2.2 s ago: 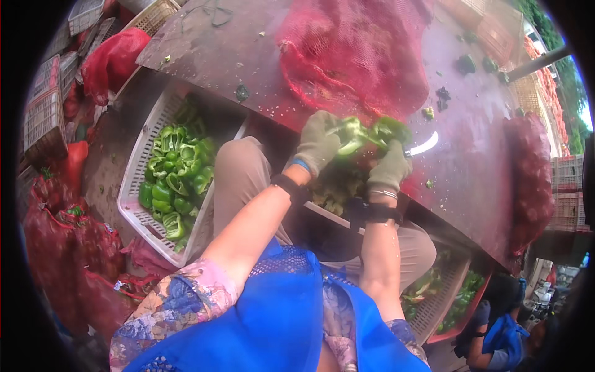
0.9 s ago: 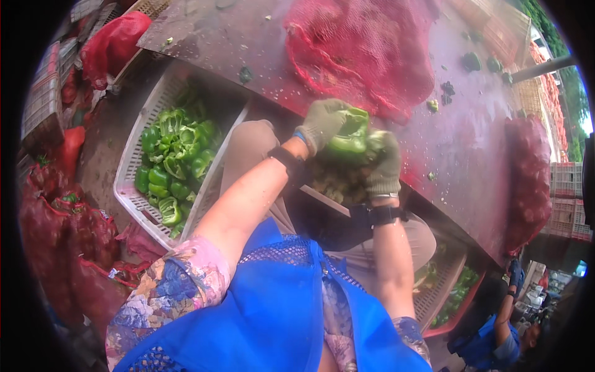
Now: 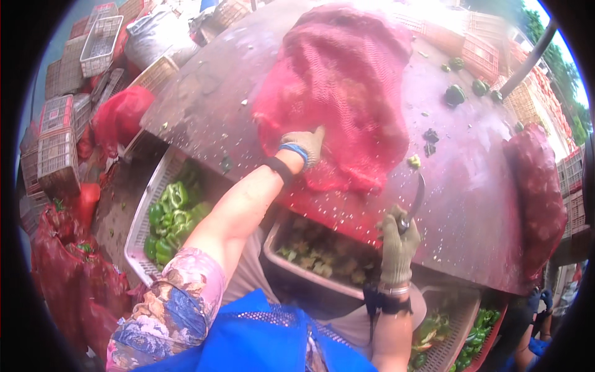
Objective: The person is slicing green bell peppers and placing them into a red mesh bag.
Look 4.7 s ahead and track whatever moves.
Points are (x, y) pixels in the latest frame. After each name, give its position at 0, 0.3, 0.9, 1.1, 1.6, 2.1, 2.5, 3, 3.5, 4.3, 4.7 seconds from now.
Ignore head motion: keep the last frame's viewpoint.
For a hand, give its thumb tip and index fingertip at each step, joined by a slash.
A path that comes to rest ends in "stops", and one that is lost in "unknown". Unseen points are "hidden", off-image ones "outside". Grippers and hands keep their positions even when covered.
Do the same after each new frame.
curved knife: (416, 202) (425, 245) (420, 214) (393, 209) (388, 203) (370, 207) (370, 205) (360, 237) (361, 200) (358, 138) (385, 132)
red mesh bag: (335, 100) (351, 99) (345, 108) (341, 112) stops
green bell pepper: hidden hidden (343, 139) (340, 150) (337, 162) (339, 202) (351, 191) (353, 188) (347, 177) (350, 177) (363, 185)
left hand: (312, 148)/(322, 128) (361, 99)/(361, 73) (341, 147)/(346, 108) (335, 153)/(342, 120) (330, 165)/(338, 137) (337, 183)/(332, 163) (339, 165)/(341, 160) (342, 167)/(341, 158) (341, 187)/(340, 164) (342, 205)/(344, 195) (345, 211)/(343, 202)
right hand: (393, 218)/(393, 212) (412, 239)/(414, 232) (394, 230)/(395, 226) (372, 224)/(373, 220) (364, 222)/(366, 217) (347, 218)/(354, 213) (350, 222)/(359, 218) (352, 249)/(359, 252) (362, 162)/(386, 163) (359, 170)/(377, 141) (382, 156)/(392, 157)

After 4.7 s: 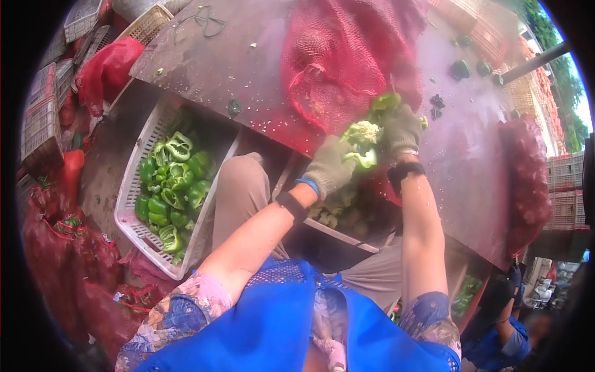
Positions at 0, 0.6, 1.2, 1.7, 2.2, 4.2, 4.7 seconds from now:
curved knife: (392, 86) (392, 102) (391, 126) hidden hidden (465, 83) (420, 100)
red mesh bag: (353, 60) (353, 60) (353, 60) (353, 60) (353, 60) (362, 49) (361, 52)
green bell pepper: (369, 135) (365, 151) (362, 159) (355, 176) (356, 179) hidden hidden
left hand: (352, 159)/(349, 150) (349, 163)/(348, 160) (346, 169)/(349, 153) (352, 161)/(356, 157) (354, 159)/(357, 157) (337, 60)/(339, 53) (326, 93)/(329, 76)
right hand: (388, 109)/(397, 111) (413, 120)/(413, 115) (364, 152)/(375, 138) (353, 167)/(361, 148) (374, 136)/(380, 138) (431, 78)/(423, 80) (399, 106)/(398, 108)

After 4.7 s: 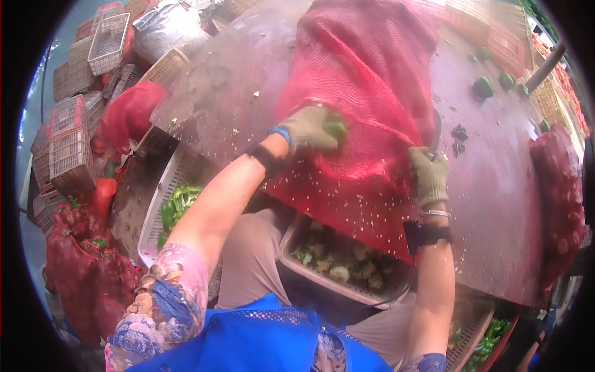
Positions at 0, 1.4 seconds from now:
curved knife: (435, 136) (361, 196)
red mesh bag: (361, 91) (349, 112)
green bell pepper: (333, 131) (345, 185)
left hand: (330, 141)/(334, 122) (352, 202)/(331, 158)
right hand: (413, 146)/(413, 149) (351, 218)/(355, 214)

